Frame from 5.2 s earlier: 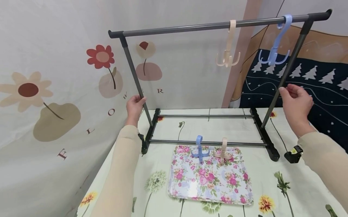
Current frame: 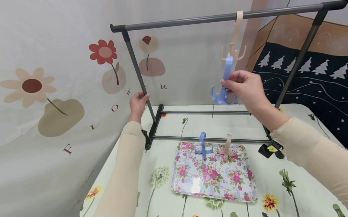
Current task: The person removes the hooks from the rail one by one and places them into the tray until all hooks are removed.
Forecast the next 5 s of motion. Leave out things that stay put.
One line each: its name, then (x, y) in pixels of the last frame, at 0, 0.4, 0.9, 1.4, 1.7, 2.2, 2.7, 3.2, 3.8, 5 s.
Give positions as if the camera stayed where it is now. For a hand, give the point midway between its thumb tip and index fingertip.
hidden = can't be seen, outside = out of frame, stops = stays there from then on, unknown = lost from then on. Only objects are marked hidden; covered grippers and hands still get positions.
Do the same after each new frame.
blue four-prong plastic hook: (225, 84) (208, 106) (196, 125) (188, 143) (189, 153) (190, 161) (191, 166) stops
right hand: (218, 80) (202, 101) (188, 122) (181, 141) (182, 152) (184, 160) (185, 165) (184, 168) (187, 163) (209, 106)

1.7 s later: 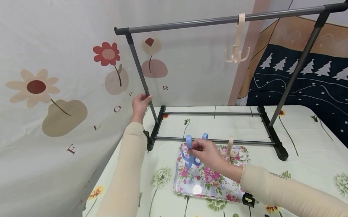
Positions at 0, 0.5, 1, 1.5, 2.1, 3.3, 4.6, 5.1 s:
blue four-prong plastic hook: (191, 154) (193, 162) (194, 167) stops
right hand: (184, 152) (186, 161) (187, 166) (186, 169) (189, 164) (211, 107) (241, 43) (237, 36)

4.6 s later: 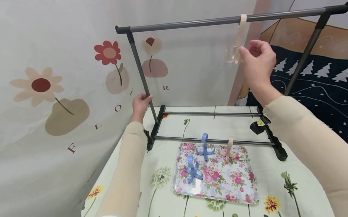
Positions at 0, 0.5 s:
right hand: (241, 44) (238, 36)

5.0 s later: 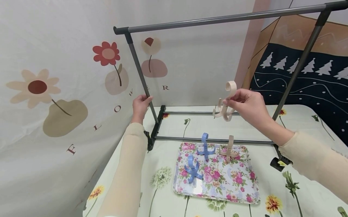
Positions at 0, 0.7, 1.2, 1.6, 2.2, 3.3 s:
beige four-prong plastic hook: (227, 102) (223, 126) (222, 143) (220, 155) (219, 167) (218, 170)
right hand: (222, 101) (217, 124) (216, 142) (215, 155) (214, 166) (213, 167)

